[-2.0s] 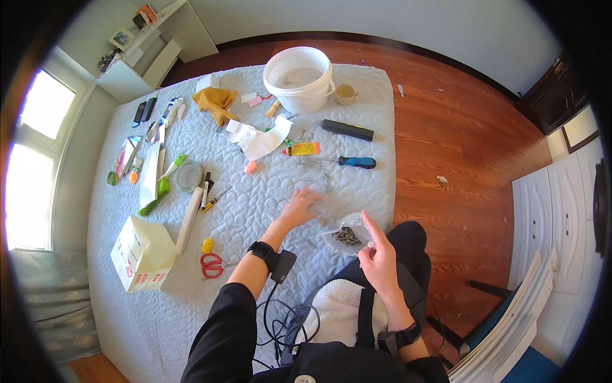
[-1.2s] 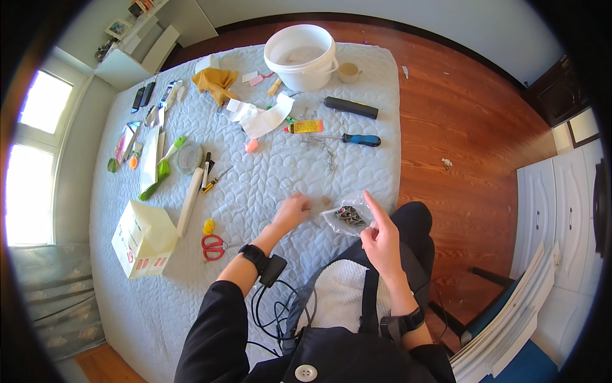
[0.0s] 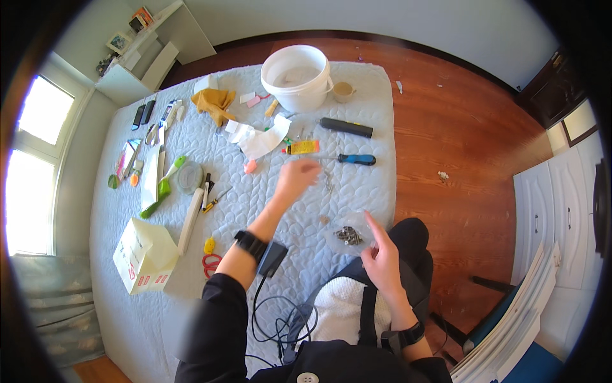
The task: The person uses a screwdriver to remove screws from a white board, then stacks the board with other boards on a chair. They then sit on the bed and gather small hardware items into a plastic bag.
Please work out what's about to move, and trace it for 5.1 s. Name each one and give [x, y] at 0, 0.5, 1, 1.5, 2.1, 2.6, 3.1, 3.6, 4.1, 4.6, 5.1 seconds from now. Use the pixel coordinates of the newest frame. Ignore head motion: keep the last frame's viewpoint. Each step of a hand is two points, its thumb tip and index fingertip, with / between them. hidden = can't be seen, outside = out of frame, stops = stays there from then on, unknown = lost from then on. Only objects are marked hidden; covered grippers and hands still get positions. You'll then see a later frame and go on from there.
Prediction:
clear plastic bag of screws: [349, 235] [350, 236] [353, 236] [352, 236] [349, 237] [366, 234] [352, 234] stops
bunch of small screws: [329, 180] [329, 180] [329, 180] [329, 180] [329, 180] [329, 180] [329, 180] [329, 180] [287, 213] [295, 215] hidden
left hand: [320, 176]/[316, 173] [323, 163]/[303, 159] [319, 166]/[313, 166] [318, 188]/[315, 185] [299, 194]/[294, 195] [360, 227]/[356, 225] [278, 175]/[277, 173] [281, 191]/[282, 190] [284, 214]/[288, 211] [298, 219]/[300, 213] [302, 203]/[297, 199]

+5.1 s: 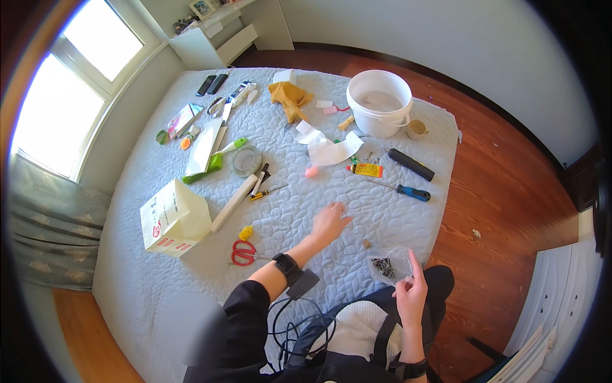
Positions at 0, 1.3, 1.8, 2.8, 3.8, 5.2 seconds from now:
clear plastic bag of screws: [387, 265] [385, 270] [385, 269] [388, 269] [375, 278] [408, 263]
blue-handled screwdriver: [406, 191] [423, 179] [389, 222] [298, 276] stops
black electric screwdriver: [411, 164] [411, 164] [367, 210] [323, 245] stops
white paper strip: [329, 147] [329, 147] [329, 147] [304, 186] [556, 184] [476, 214]
left hand: [352, 222]/[348, 217] [411, 172]/[416, 165] [371, 217]/[370, 210] [292, 179]/[280, 185] [330, 182]/[330, 181] [369, 178]/[370, 170]
right hand: [401, 284]/[412, 251] [402, 286]/[413, 256] [404, 284]/[414, 255] [405, 279]/[415, 252] [548, 211]/[549, 207] [443, 251]/[441, 242]

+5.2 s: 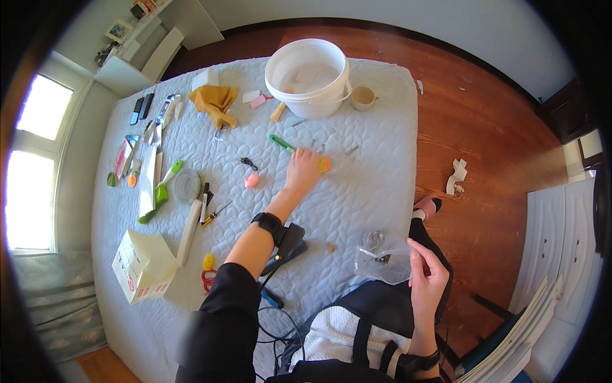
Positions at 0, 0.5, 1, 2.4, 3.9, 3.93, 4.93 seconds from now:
clear plastic bag of screws: [382, 258] [405, 253] [411, 256] [403, 255] [385, 238] [384, 238] [364, 231]
yellow glue tube: [323, 165] [304, 211] stops
left hand: [319, 169]/[318, 159] [321, 141]/[311, 135] [319, 167]/[314, 168] [305, 166]/[304, 163] [419, 270]/[420, 260] [416, 272]/[415, 260] [316, 233]/[315, 231]
right hand: [415, 253]/[411, 243] [445, 243]/[444, 234] [449, 266]/[448, 269] [432, 276]/[435, 249] [425, 277]/[430, 249] [427, 277]/[431, 249] [413, 241]/[406, 238]

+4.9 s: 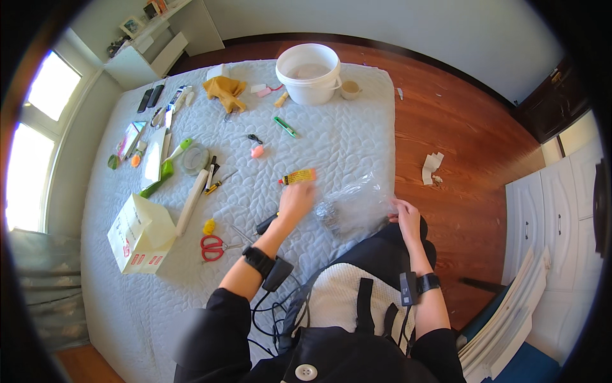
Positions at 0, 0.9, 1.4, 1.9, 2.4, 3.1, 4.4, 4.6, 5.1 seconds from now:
clear plastic bag of screws: [354, 205] [357, 207] [357, 210] [360, 208] [363, 208] [358, 211] [336, 218] [343, 212] [349, 210]
left hand: [313, 191]/[312, 191] [319, 206]/[316, 206] [323, 206]/[317, 207] [320, 206]/[317, 203] [321, 211]/[323, 205] [343, 218]/[335, 213] [323, 234]/[329, 218] [327, 215]/[328, 206] [340, 233]/[344, 211]
right hand: [398, 201]/[392, 201] [390, 207]/[393, 206] [391, 206]/[393, 208] [395, 205]/[397, 210] [398, 205]/[400, 209] [373, 211]/[376, 196] [352, 211]/[326, 221] [350, 207]/[336, 209] [341, 210]/[338, 212]

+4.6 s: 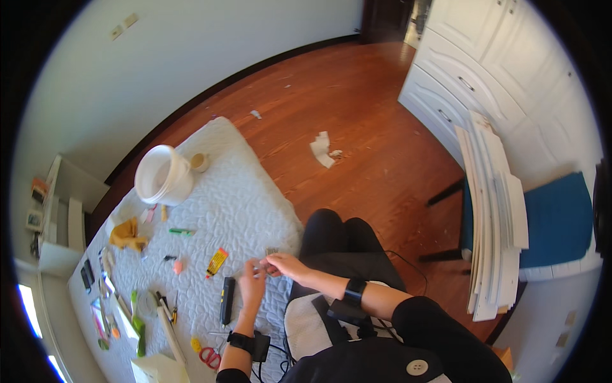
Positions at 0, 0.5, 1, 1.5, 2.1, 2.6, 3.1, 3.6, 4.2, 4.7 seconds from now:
clear plastic bag of screws: [267, 260] [272, 254] [233, 241] [224, 246] [224, 241] [232, 235] [229, 247] stops
left hand: [261, 271]/[256, 263] [282, 275]/[270, 258] [231, 250]/[230, 251] [214, 255]/[200, 247] [215, 254]/[208, 247] [236, 250]/[233, 243] [208, 293]/[209, 290] [297, 272]/[294, 278] [301, 282]/[300, 292] [217, 303]/[220, 304]
right hand: [266, 255]/[260, 263] [265, 260]/[266, 262] [319, 225]/[310, 226] [366, 219]/[368, 207] [487, 223]/[501, 224] [394, 259]/[401, 243] [363, 233]/[363, 227] [359, 243]/[356, 229] [362, 235]/[363, 224] [397, 148]/[395, 154]

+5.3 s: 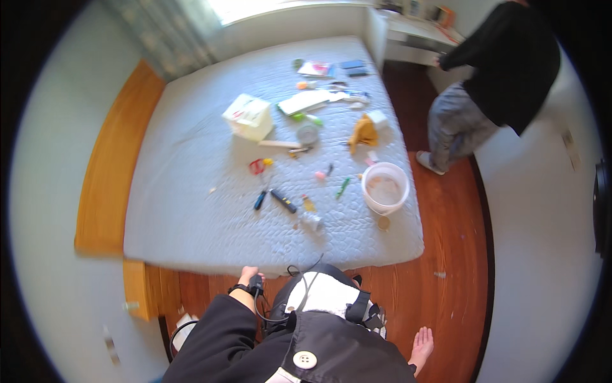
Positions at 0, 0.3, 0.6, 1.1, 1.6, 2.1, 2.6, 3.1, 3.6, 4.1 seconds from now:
clear plastic bag of screws: [310, 222] [310, 222] [310, 222] [310, 222] [310, 222] [310, 222] [312, 220] [305, 202] [313, 208] [306, 191]
left hand: [257, 269]/[260, 271] [250, 311]/[253, 312] [240, 336]/[243, 334] [237, 240]/[238, 241] [240, 200]/[240, 192] [244, 181]/[245, 178] [246, 179]/[243, 175] [251, 197]/[249, 198] [284, 223]/[286, 225] [312, 223]/[315, 217]
right hand: [430, 333]/[428, 328] [436, 264]/[431, 261] [407, 244]/[403, 242] [356, 263]/[354, 264] [326, 266]/[326, 267] [325, 251]/[329, 250] [326, 240]/[328, 243] [322, 237]/[324, 237] [339, 236]/[338, 231] [317, 230]/[326, 212]

